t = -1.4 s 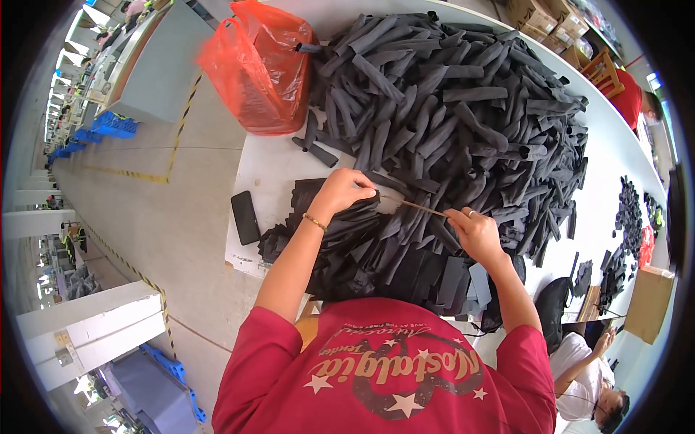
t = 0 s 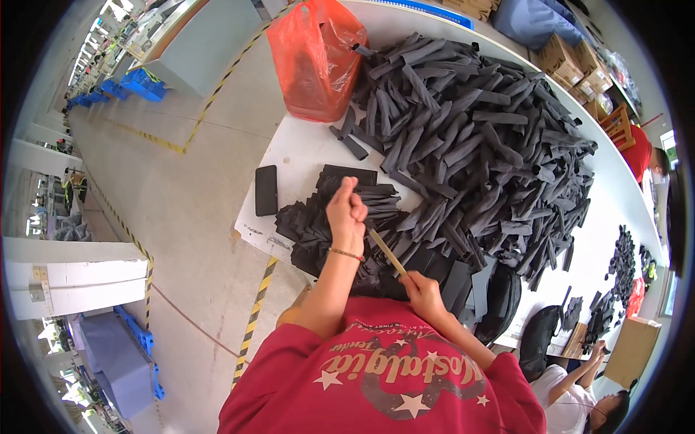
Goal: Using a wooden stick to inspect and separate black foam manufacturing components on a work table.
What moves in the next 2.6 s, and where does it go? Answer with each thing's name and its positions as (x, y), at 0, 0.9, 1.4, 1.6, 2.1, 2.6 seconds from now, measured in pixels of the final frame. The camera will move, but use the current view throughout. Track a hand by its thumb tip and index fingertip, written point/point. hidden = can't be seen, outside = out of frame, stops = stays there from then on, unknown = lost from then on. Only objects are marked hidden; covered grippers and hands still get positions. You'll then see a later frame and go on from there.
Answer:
wooden stick: (389, 254) (539, 265) (488, 232) (463, 204) (465, 106) (465, 97)
left hand: (343, 178)/(353, 180) (385, 191)/(393, 201) (467, 272)/(494, 230) (464, 267)/(480, 216) (422, 220)/(428, 227) (390, 184)/(385, 184)
right hand: (405, 281)/(405, 283) (509, 279)/(509, 283) (482, 271)/(479, 268) (467, 249)/(470, 242) (439, 157)/(443, 152) (462, 131)/(464, 137)

